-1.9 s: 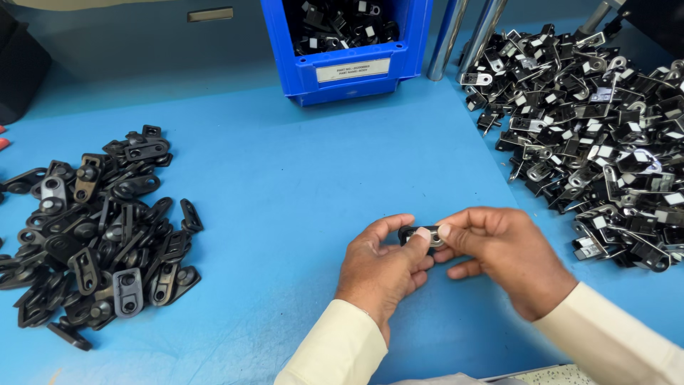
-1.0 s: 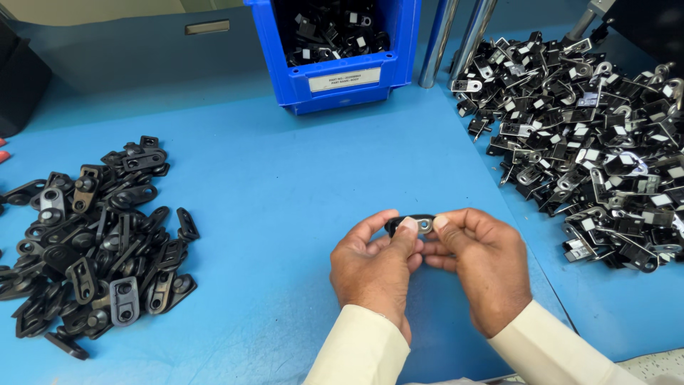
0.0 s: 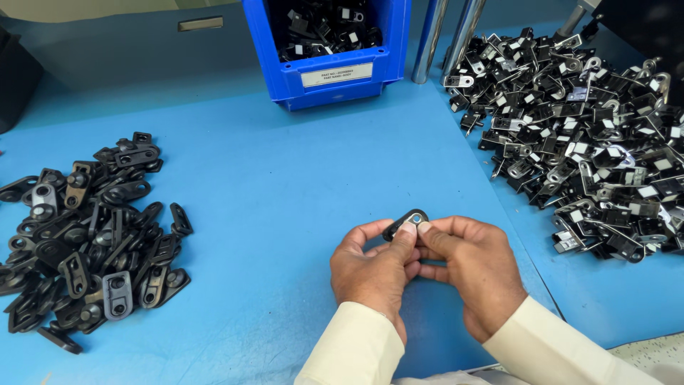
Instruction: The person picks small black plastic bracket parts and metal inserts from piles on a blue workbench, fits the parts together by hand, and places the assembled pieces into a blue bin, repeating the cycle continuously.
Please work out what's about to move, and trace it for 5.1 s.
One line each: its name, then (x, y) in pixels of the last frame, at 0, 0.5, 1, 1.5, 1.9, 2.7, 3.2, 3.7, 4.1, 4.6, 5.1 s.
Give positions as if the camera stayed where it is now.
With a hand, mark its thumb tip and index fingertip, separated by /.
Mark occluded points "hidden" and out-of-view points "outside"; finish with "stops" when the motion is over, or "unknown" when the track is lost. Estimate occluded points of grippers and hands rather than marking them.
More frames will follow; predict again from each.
black boot and metal switch assembly: (406, 225) (419, 228) (422, 231) (415, 225) (402, 224) (409, 231) (413, 251) (421, 236) (432, 232) (430, 222) (409, 209)
left hand: (409, 220)/(394, 225) (408, 220)/(416, 238) (432, 240)/(405, 216) (404, 234)/(396, 204) (395, 225)/(390, 213) (395, 236)/(401, 227) (393, 251)/(396, 254) (407, 235)/(410, 232) (417, 232)/(424, 226) (413, 228)/(417, 221) (398, 213)/(398, 214)
right hand: (425, 231)/(415, 238) (433, 220)/(426, 235) (444, 220)/(432, 222) (440, 219)/(431, 225) (421, 228)/(416, 241) (429, 220)/(416, 215) (426, 236)/(425, 237) (448, 217)/(425, 230) (456, 211)/(439, 232) (464, 202)/(437, 222) (428, 223)/(419, 198)

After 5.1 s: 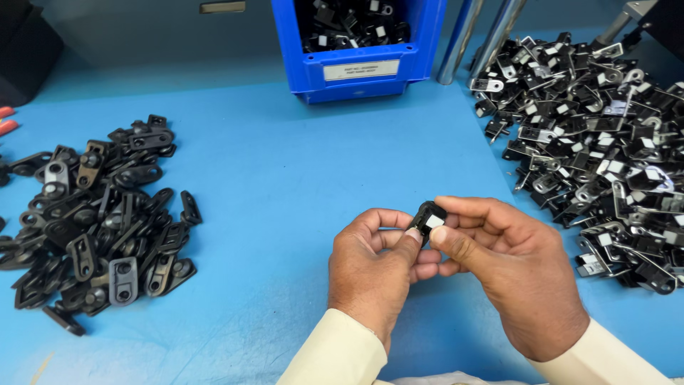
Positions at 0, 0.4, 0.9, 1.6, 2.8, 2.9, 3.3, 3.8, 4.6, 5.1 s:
black boot and metal switch assembly: (427, 219) (414, 219) (404, 223) hidden hidden hidden hidden hidden hidden hidden
black oval rubber boot: (191, 207) (191, 207) (191, 207) (191, 207) (363, 236) (366, 244) (364, 246) (383, 255) (409, 250) (411, 246)
metal bracket switch with white tip: hidden hidden hidden hidden (502, 124) (463, 167) (437, 221) (445, 253) (423, 245) (419, 243)
left hand: (416, 223)/(416, 223) (403, 239)/(401, 233) (377, 233)/(386, 216) (299, 260)/(303, 243) (354, 230)/(355, 221) (350, 244)/(351, 251) (355, 242)/(352, 224) (376, 244)/(373, 247) (394, 250)/(400, 257) (398, 247)/(401, 250)
right hand: (446, 236)/(438, 208) (412, 241)/(417, 207) (403, 242)/(409, 218) (400, 49)/(419, 23) (496, 144)/(509, 119) (462, 181)/(471, 153) (441, 227)/(444, 219) (442, 266)/(446, 232) (420, 259)/(427, 235) (418, 255)/(416, 235)

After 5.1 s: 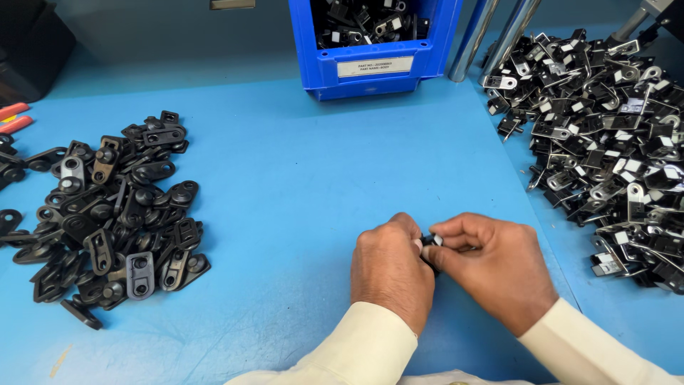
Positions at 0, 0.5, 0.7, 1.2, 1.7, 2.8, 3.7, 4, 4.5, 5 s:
black oval rubber boot: (424, 244) (421, 234) (420, 237) (423, 248) (424, 252) (425, 257) (411, 240) (421, 241) (410, 240) (416, 234)
metal bracket switch with white tip: (433, 241) (430, 237) (428, 239) (425, 241) (426, 248) (424, 252) (408, 234) (419, 234) (408, 235) (412, 229)
left hand: (412, 244)/(415, 247) (428, 255)/(411, 228) (419, 256)/(413, 244) (426, 255)/(421, 224) (429, 260)/(421, 230) (428, 266)/(414, 242) (415, 243)/(402, 213) (426, 247)/(419, 218) (415, 245)/(405, 218) (421, 240)/(406, 216)
right hand: (432, 252)/(430, 232) (443, 233)/(439, 230) (439, 233)/(437, 232) (447, 237)/(438, 244) (440, 241)/(439, 261) (449, 241)/(440, 253) (439, 251)/(429, 258) (439, 245)/(428, 255) (432, 255)/(425, 243) (433, 246)/(425, 251)

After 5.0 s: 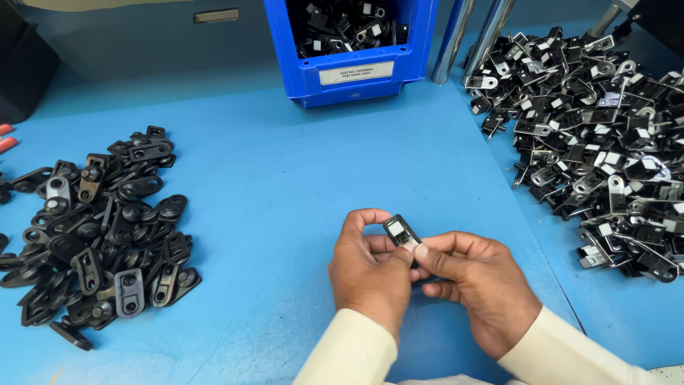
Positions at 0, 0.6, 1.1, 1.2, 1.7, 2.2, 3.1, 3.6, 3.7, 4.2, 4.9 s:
black oval rubber boot: (403, 236) (419, 234) (419, 233) (414, 234) (423, 240) (399, 261) hidden hidden hidden hidden hidden
metal bracket switch with white tip: (400, 232) (412, 237) (416, 237) (412, 237) (422, 237) (403, 256) hidden hidden hidden hidden hidden
black oval rubber boot: (170, 207) (170, 207) (170, 207) (170, 207) (170, 207) (170, 207) (177, 208) (358, 238) (378, 255) (384, 254) (395, 260)
metal bracket switch with white tip: hidden hidden hidden hidden hidden hidden hidden (565, 203) (573, 202) (487, 216) (468, 239)
left hand: (408, 242)/(393, 219) (427, 239)/(394, 230) (433, 229)/(413, 226) (428, 229)/(407, 223) (429, 253)/(399, 222) (400, 271)/(403, 256) (188, 221)/(171, 198) (343, 223)/(348, 209) (368, 238)/(371, 228) (369, 248)/(368, 234) (378, 252)/(377, 257)
right hand: (422, 247)/(414, 253) (448, 234)/(433, 237) (439, 236)/(429, 239) (438, 238)/(427, 237) (448, 231)/(435, 231) (419, 246)/(415, 256) (446, 259)/(437, 254) (566, 212)/(576, 193) (580, 202)/(590, 187) (499, 226)/(504, 221) (467, 248)/(478, 231)

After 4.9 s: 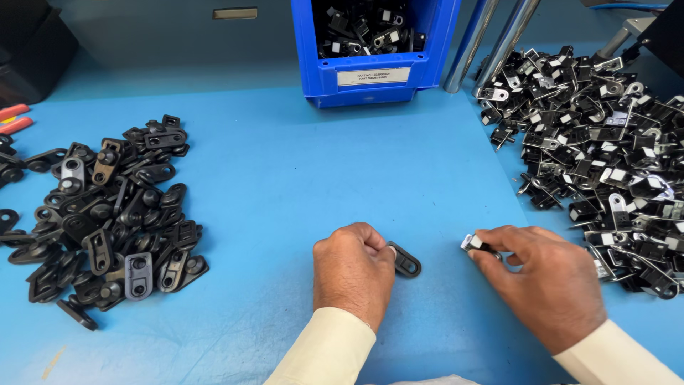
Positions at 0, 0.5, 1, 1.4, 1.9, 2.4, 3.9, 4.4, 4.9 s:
black oval rubber boot: (403, 260) (442, 256) (441, 260) (441, 253) (442, 246) (442, 250) (463, 260) (435, 228) (418, 221)
metal bracket switch with white tip: (474, 245) (461, 249) (454, 260) (453, 254) (453, 248) (448, 254) (463, 255) (434, 223) (413, 216)
left hand: (386, 251)/(385, 256) (426, 248)/(425, 252) (428, 254)/(425, 256) (445, 271)/(444, 257) (454, 258)/(429, 243) (433, 257)/(422, 247) (471, 267)/(453, 245) (441, 241)/(435, 207) (422, 227)/(408, 204)
right hand: (473, 254)/(485, 237) (465, 269)/(469, 250) (454, 274)/(460, 247) (464, 266)/(460, 248) (467, 252)/(457, 245) (456, 246)/(448, 242) (478, 250)/(478, 253) (449, 241)/(448, 253) (437, 240)/(437, 234)

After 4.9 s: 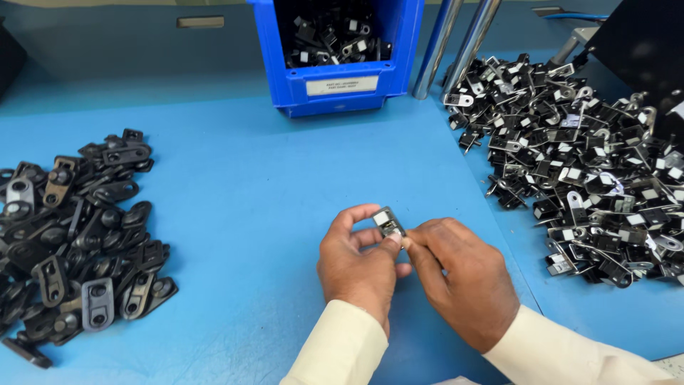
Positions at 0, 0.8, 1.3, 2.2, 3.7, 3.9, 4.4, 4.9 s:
black oval rubber boot: (391, 228) (390, 224) (408, 228) (412, 216) hidden hidden hidden hidden
metal bracket switch with white tip: (387, 224) (384, 226) (405, 233) (411, 220) hidden hidden hidden hidden
left hand: (396, 233)/(381, 211) (397, 223)/(367, 220) (398, 214)/(397, 222) (405, 213)/(401, 224) (292, 262)/(295, 253) (124, 220)/(133, 210) (145, 213)/(132, 206) (129, 202)/(112, 199)
right hand: (411, 246)/(410, 240) (412, 230)/(404, 235) (413, 230)/(410, 235) (413, 213)/(407, 228) (374, 107)/(377, 102) (417, 241)/(409, 235) (490, 204)/(481, 198) (465, 150)/(462, 143)

